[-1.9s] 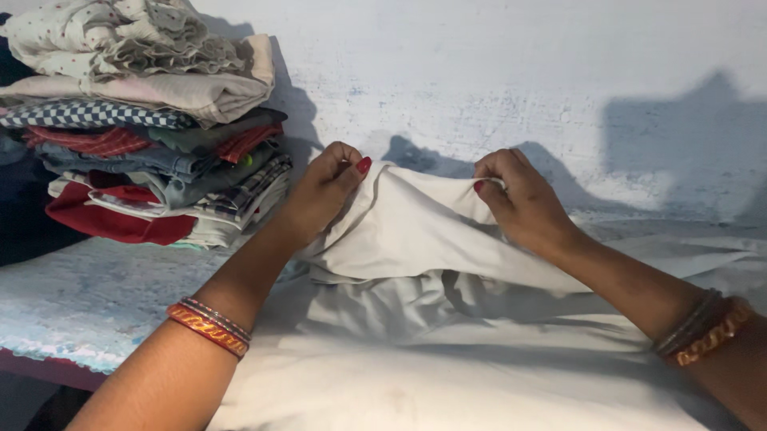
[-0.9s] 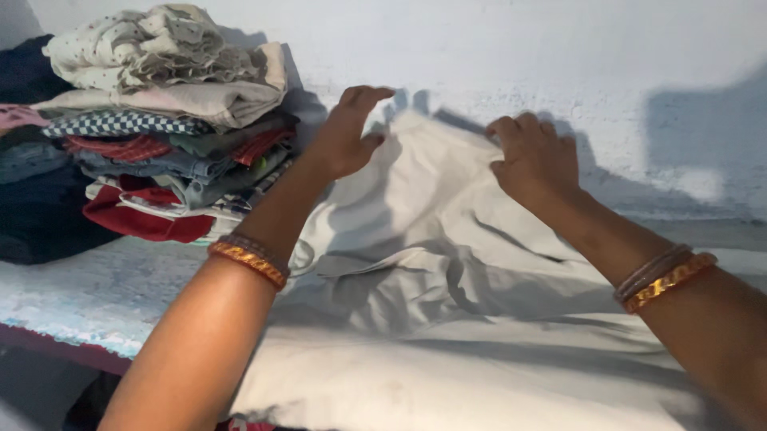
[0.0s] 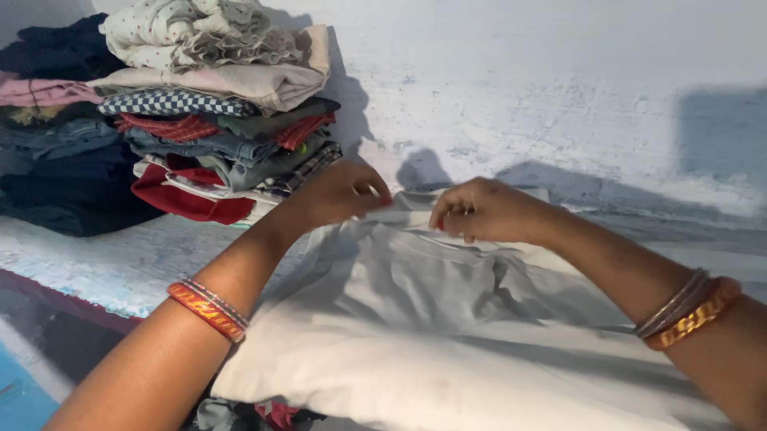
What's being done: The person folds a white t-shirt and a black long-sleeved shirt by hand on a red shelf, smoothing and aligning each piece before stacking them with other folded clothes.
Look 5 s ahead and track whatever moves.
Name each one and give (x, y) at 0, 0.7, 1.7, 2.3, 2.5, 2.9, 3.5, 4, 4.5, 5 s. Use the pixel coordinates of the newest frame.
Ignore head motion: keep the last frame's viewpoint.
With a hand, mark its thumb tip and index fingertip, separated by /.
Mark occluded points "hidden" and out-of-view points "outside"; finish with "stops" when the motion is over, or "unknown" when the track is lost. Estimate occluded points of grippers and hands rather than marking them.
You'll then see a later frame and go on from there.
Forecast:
white t-shirt: (563, 329) (558, 307) (558, 306) (539, 337) (546, 291) (602, 342) (620, 352) (658, 356) (693, 353) (673, 355)
left hand: (379, 204)/(380, 201) (423, 204)/(418, 184) (414, 168)/(408, 169) (340, 230)/(341, 221) (302, 217)/(317, 207) (518, 299)/(503, 250) (546, 289)/(538, 277) (544, 283)/(528, 273) (528, 273)/(507, 260) (525, 274)/(502, 260)
right hand: (446, 228)/(442, 229) (518, 212)/(545, 213) (530, 120)/(527, 115) (497, 287)/(486, 286) (528, 387)/(494, 377) outside/(762, 211) outside outside outside outside

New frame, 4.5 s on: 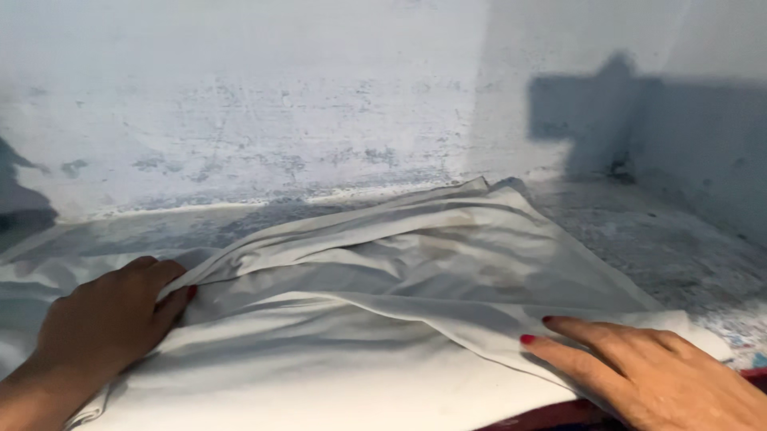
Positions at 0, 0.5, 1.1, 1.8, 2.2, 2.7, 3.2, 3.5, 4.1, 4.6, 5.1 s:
white t-shirt: (324, 323) (324, 327) (304, 323) (317, 323) (311, 321) (309, 332) (316, 334) (312, 328) (313, 328) (312, 328) (319, 324)
left hand: (184, 294)/(177, 283) (184, 295)/(174, 285) (183, 297)/(179, 290) (163, 267)/(165, 260) (173, 272)/(176, 261) (171, 277)/(176, 264) (184, 279)/(187, 267) (185, 273)/(185, 267) (183, 278)/(185, 269) (180, 282)/(182, 268) (145, 264)/(153, 258)
right hand: (577, 427)/(539, 338) (575, 221)/(574, 209) (481, 183)/(465, 177) (495, 108)/(491, 114) (485, 167)/(488, 152) (555, 216)/(528, 203) (506, 217)/(506, 212) (509, 151)/(516, 150) (512, 166)/(496, 146) (517, 137)/(510, 120) (518, 156)/(510, 141)

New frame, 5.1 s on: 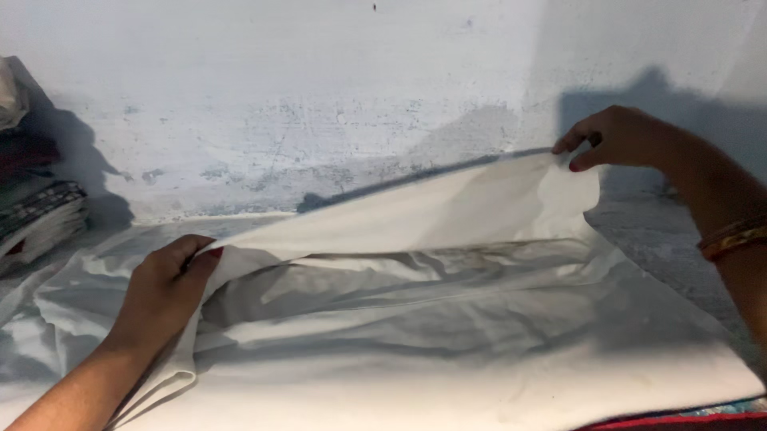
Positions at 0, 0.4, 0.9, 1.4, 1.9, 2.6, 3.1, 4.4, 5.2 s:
white t-shirt: (360, 323) (358, 317) (345, 322) (330, 327) (330, 327) (307, 320) (227, 346) (211, 351) (201, 360)
left hand: (211, 255)/(218, 251) (217, 256)/(219, 247) (227, 298)/(235, 286) (100, 338)/(95, 322) (40, 322)/(22, 314) (96, 254)/(82, 246) (106, 249)/(104, 227) (61, 372)/(109, 322) outside/(21, 339)
right hand: (571, 167)/(564, 151) (568, 141)/(570, 132) (666, 239)/(648, 235) (620, 222)/(619, 213) (588, 224)/(603, 212) (264, 397)/(259, 361) (86, 365)/(86, 346) (206, 347)/(209, 324) (58, 407)/(71, 392)

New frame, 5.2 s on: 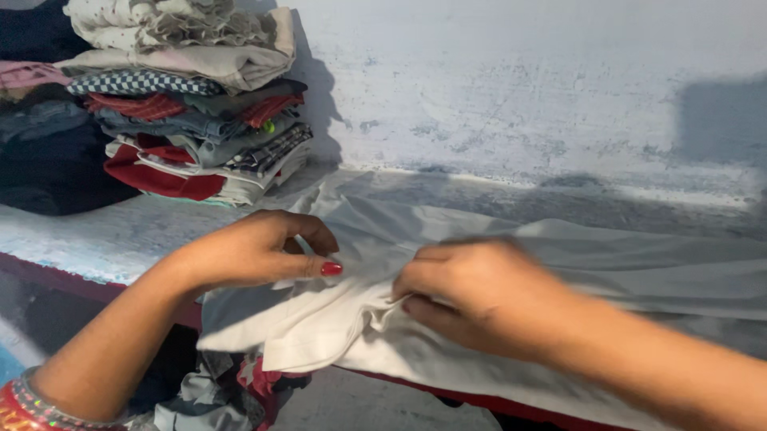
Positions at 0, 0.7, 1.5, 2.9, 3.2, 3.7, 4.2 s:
white t-shirt: (503, 311) (514, 311) (501, 293) (581, 316) (589, 315) (549, 308) (518, 299)
left hand: (325, 272)/(327, 259) (347, 198)/(342, 187) (354, 193)/(344, 170) (668, 314)/(648, 273) (674, 273)/(654, 271) (621, 276)/(600, 241) (608, 269)/(574, 226)
right hand: (405, 321)/(404, 311) (492, 225)/(499, 223) (593, 214)/(579, 202) outside outside outside (721, 279)/(711, 251)

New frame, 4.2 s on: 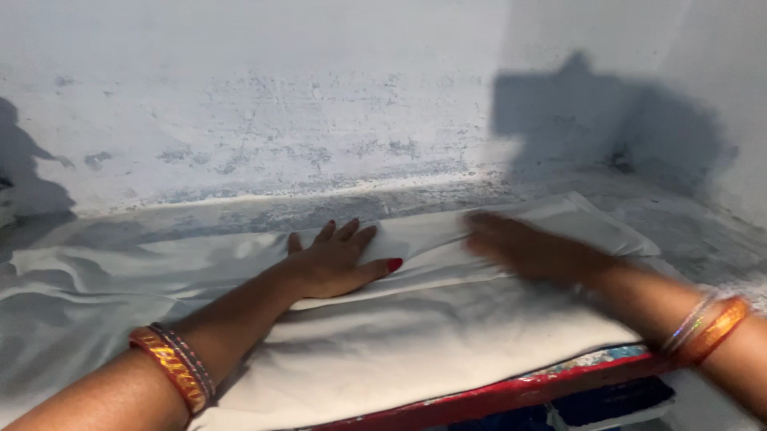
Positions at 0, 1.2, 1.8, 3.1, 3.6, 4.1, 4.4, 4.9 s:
white t-shirt: (336, 314) (359, 309) (340, 306) (352, 311) (359, 287) (362, 293) (369, 288) (353, 309)
left hand: (395, 266)/(370, 227) (264, 277)/(251, 235) (274, 363)/(272, 351) (215, 345)/(224, 281) (371, 385)/(369, 298) (413, 342)/(397, 269) (546, 350)/(515, 270) (609, 425)/(578, 319)
right hand: (484, 245)/(478, 222) (609, 212)/(638, 208) (552, 212)/(557, 187) (535, 231)/(533, 224) (690, 267)/(709, 272) (672, 237)/(704, 250) (657, 232)/(697, 237) (558, 180)/(564, 143)

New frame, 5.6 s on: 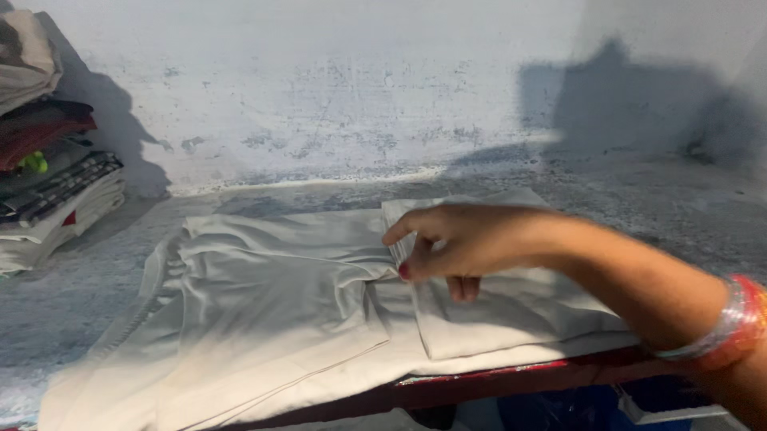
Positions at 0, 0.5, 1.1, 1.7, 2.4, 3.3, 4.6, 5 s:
white t-shirt: (354, 299) (367, 299) (367, 293) (375, 304) (366, 296) (354, 295) (360, 296) (360, 296)
left hand: outside/(595, 400) (404, 243)/(394, 222) (420, 245)/(388, 197) (431, 242)/(423, 232) (385, 203)/(368, 205) (370, 219)/(382, 201) (420, 238)/(380, 201) (430, 241)/(402, 195)
right hand: (406, 276)/(399, 244) (560, 195)/(557, 190) (533, 214)/(527, 207) (458, 301)/(446, 291) (445, 354)/(438, 346) (466, 327)/(454, 311) (549, 202)/(564, 165) (463, 207)/(466, 195)

